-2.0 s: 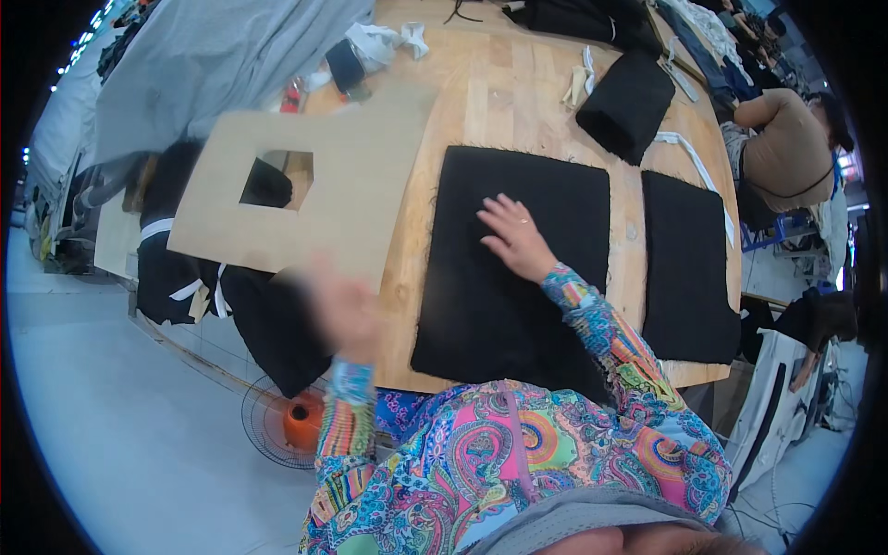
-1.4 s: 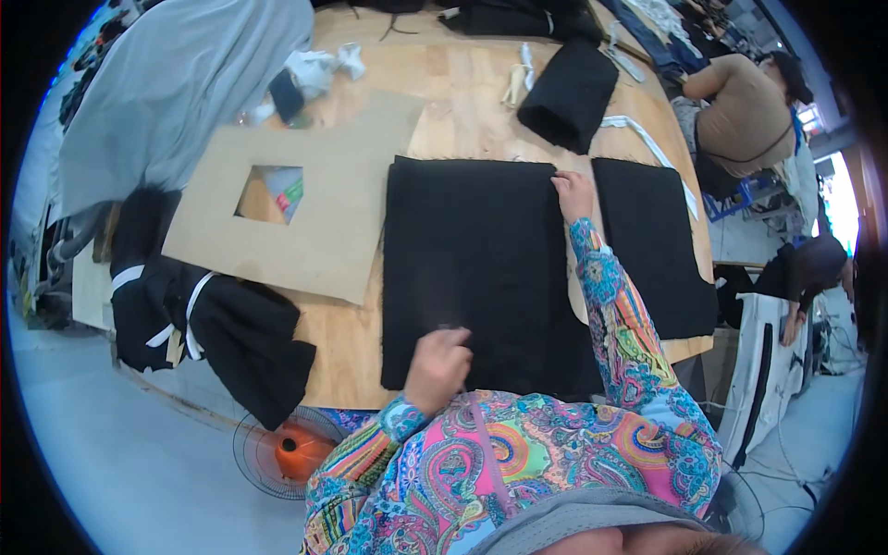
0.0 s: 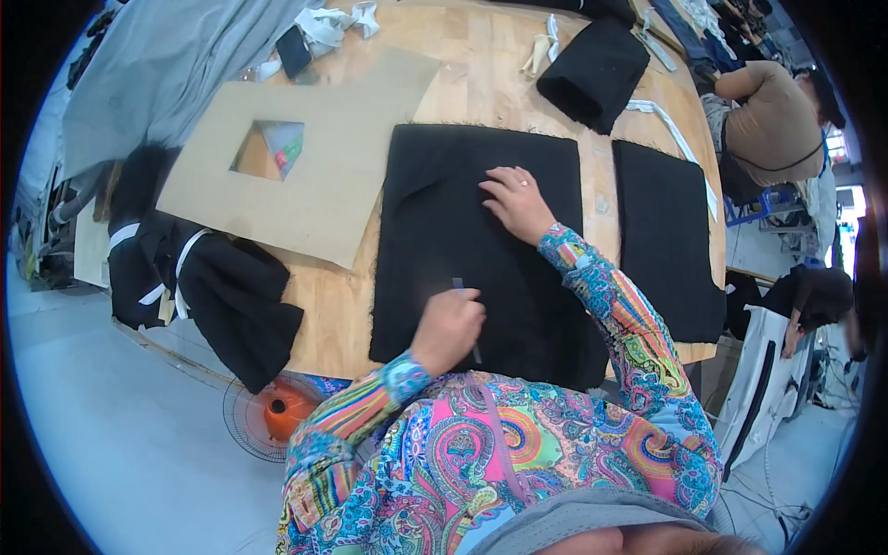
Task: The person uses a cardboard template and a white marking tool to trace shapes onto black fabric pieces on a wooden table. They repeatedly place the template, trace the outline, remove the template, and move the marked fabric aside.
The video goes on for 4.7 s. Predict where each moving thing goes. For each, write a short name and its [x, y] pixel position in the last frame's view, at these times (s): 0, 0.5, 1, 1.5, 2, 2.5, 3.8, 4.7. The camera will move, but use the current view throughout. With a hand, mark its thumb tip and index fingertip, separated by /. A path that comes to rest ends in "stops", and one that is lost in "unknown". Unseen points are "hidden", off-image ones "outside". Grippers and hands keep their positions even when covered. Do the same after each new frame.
cardboard template with pocket cutout: [294, 155] [294, 155] [294, 155] [298, 158] [185, 137] [522, 206] [508, 242] [502, 248]
white marking pen with blue tip: [468, 319] [436, 335] [430, 357] [261, 244] [162, 348] [383, 273] [417, 283] [404, 352]
left hand: [478, 320]/[478, 312] [439, 322]/[437, 318] [426, 331]/[419, 325] [270, 218]/[257, 233] [188, 283]/[186, 321] [403, 254]/[389, 265] [422, 275]/[419, 273] [419, 346]/[406, 348]
right hand: [488, 204]/[486, 186] [418, 169]/[413, 141] [409, 180]/[416, 143] [394, 240]/[404, 193] [442, 198]/[454, 161] [686, 246]/[667, 230] unknown

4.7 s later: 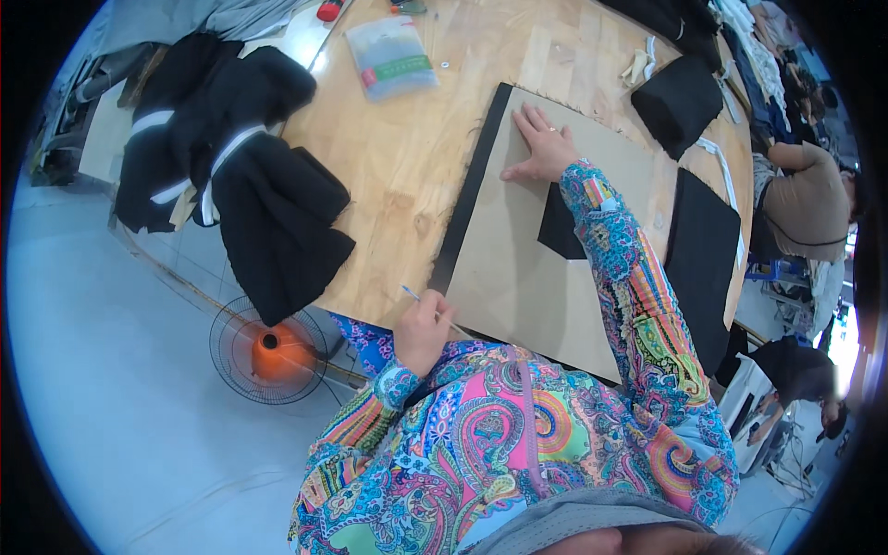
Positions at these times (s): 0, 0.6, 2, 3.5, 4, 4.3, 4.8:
white marking pen with blue tip: [436, 312] [421, 307] [416, 309] [418, 312] [413, 301] [506, 230] [467, 233]
left hand: [453, 309]/[439, 308] [444, 310]/[428, 312] [441, 312]/[428, 312] [437, 312]/[426, 311] [437, 310]/[428, 305] [506, 237]/[500, 220] [472, 239]/[472, 217]

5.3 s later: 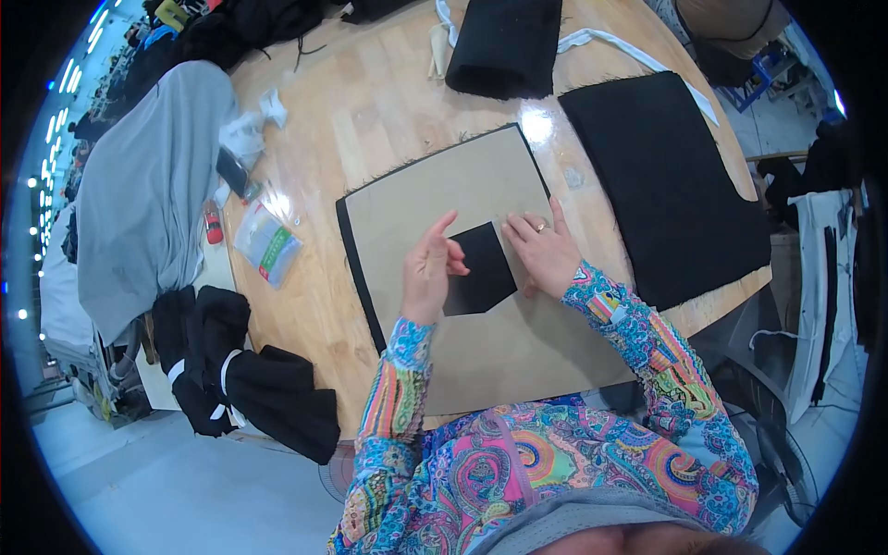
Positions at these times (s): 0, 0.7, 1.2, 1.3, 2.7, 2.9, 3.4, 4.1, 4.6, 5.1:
white marking pen with blue tip: [438, 258] [441, 243] [455, 241] [456, 242] [393, 275] [397, 274] [399, 273] [425, 329] [458, 328] [435, 328]
left hand: [437, 232]/[453, 215] [466, 228]/[468, 223] [475, 231]/[471, 225] [477, 231]/[475, 225] [408, 260]/[409, 257] [412, 259]/[411, 256] [417, 258]/[415, 253] [441, 320]/[442, 313] [475, 317]/[474, 313] [450, 319]/[449, 315]

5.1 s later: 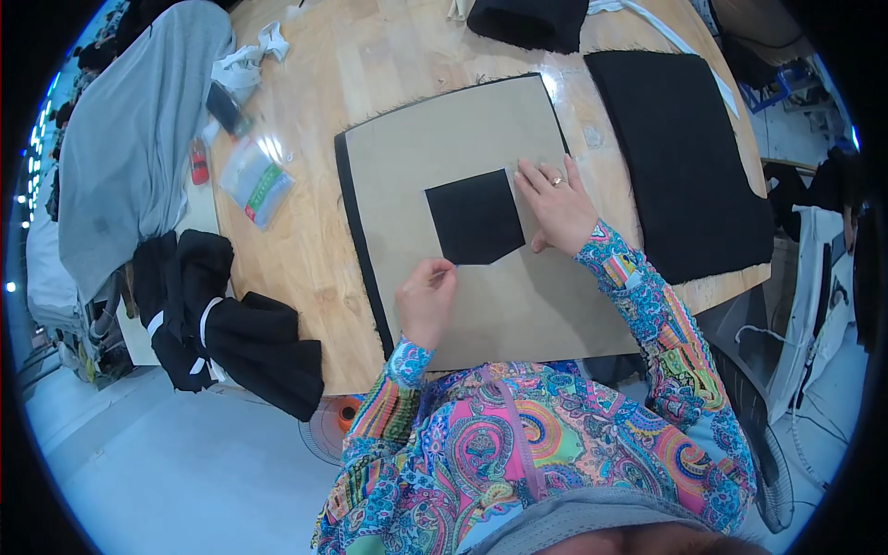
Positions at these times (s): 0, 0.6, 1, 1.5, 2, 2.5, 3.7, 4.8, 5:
cardboard template with pocket cutout: [479, 230] [479, 230] [479, 230] [479, 230] [479, 230] [479, 230] [479, 230] [232, 184] [246, 185]
white marking pen with blue tip: [431, 280] [469, 276] [493, 269] [466, 279] [458, 282] [468, 192] [473, 276] [234, 290] [237, 296]
left hand: [448, 272]/[447, 267] [483, 265]/[483, 261] [511, 258]/[511, 252] [482, 272]/[482, 267] [474, 275]/[473, 269] [488, 179]/[484, 177] [484, 270]/[482, 262] [223, 270]/[222, 281] [247, 274]/[238, 278]
right hand: [543, 245]/[521, 176] [541, 246]/[520, 175] [537, 248]/[518, 177] [540, 248]/[518, 176] [538, 248]/[517, 177] [537, 246]/[516, 178] [538, 242]/[518, 174] [567, 218]/[580, 189] [588, 235]/[601, 212]

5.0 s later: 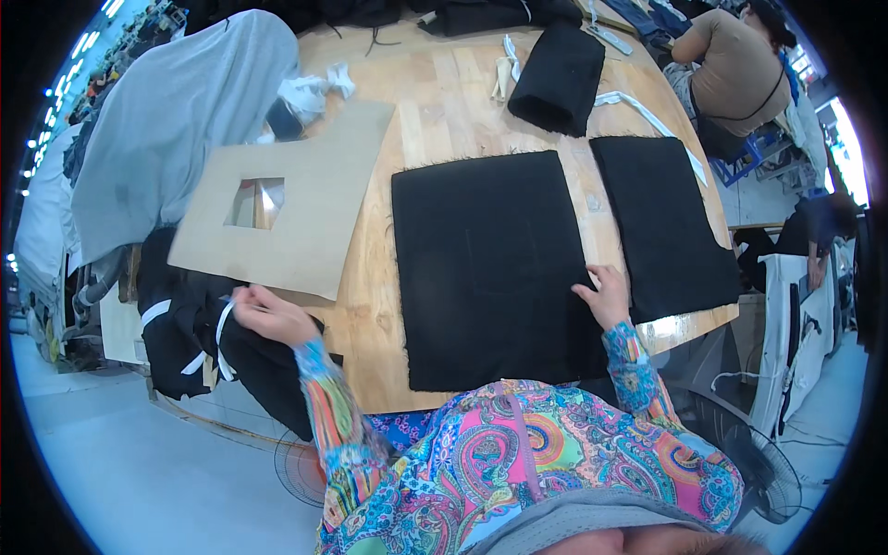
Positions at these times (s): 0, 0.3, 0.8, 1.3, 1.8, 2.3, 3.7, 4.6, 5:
white marking pen with blue tip: [253, 304] [404, 347] [396, 352] [377, 309] [559, 22] [610, 211] [432, 362] hidden hidden
black fabric piece: [493, 271] [493, 271] [501, 271] [533, 271] [627, 128] [673, 187] [651, 221] stops
black fabric piece: hidden hidden hidden [491, 371] [491, 371] [491, 371] [491, 278] [468, 280] [468, 276]
left hand: [268, 285]/[258, 288] [427, 340]/[413, 337] [420, 343]/[407, 349] [417, 263]/[397, 279] [593, 19]/[582, 12] [634, 203]/[624, 203] [449, 376]/[448, 370] [607, 362]/[608, 358] [613, 356]/[617, 351]
right hand: [575, 290]/[586, 270] [555, 355]/[561, 337] [523, 386]/[524, 351] [606, 339]/[602, 317] [762, 135]/[755, 121] [761, 247]/[758, 239] [438, 246]/[430, 218] [415, 210]/[411, 175] [421, 202]/[420, 167]

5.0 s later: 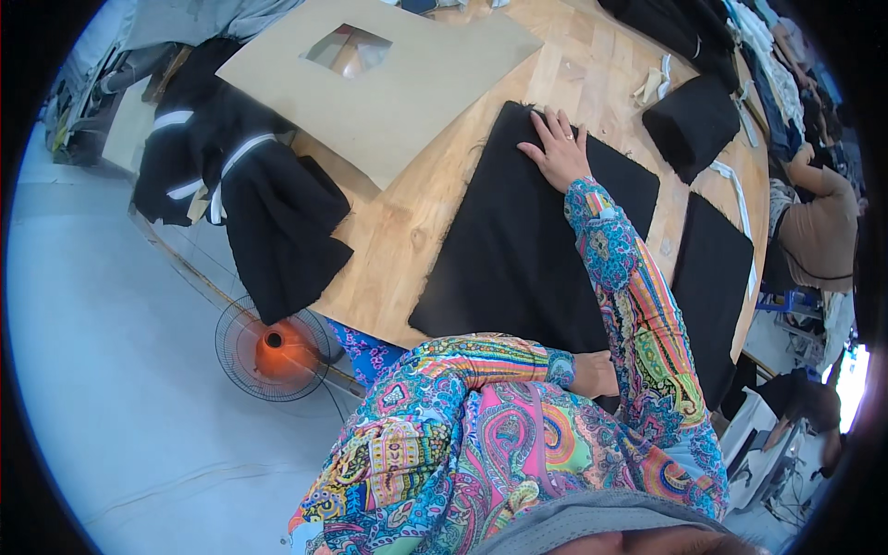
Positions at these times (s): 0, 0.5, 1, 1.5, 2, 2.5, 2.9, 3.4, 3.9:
cardboard template with pocket cutout: [369, 75] [369, 75] [369, 75] [369, 75] [369, 75] [369, 75] [369, 75] [372, 75] [376, 93]
white marking pen with blue tip: hidden [497, 287] [486, 292] [488, 292] [484, 291] [478, 290] [398, 237] [341, 206] [262, 165]
black fabric piece: [534, 243] [549, 244] [556, 251] stops
left hand: [605, 393]/[610, 390] [513, 293]/[511, 286] [497, 290]/[494, 282] [499, 290]/[496, 282] [500, 296]/[496, 281] [494, 298]/[491, 280] [424, 243]/[421, 237] [346, 127]/[319, 135] [287, 122]/[263, 144]
right hand: [519, 146]/[534, 114] [635, 206]/[649, 201] [650, 209]/[655, 212] [579, 276]/[600, 242] [579, 338]/[614, 307] [526, 295]/[565, 255] [521, 341]/[559, 295] [469, 264]/[499, 207] [448, 310]/[460, 252]

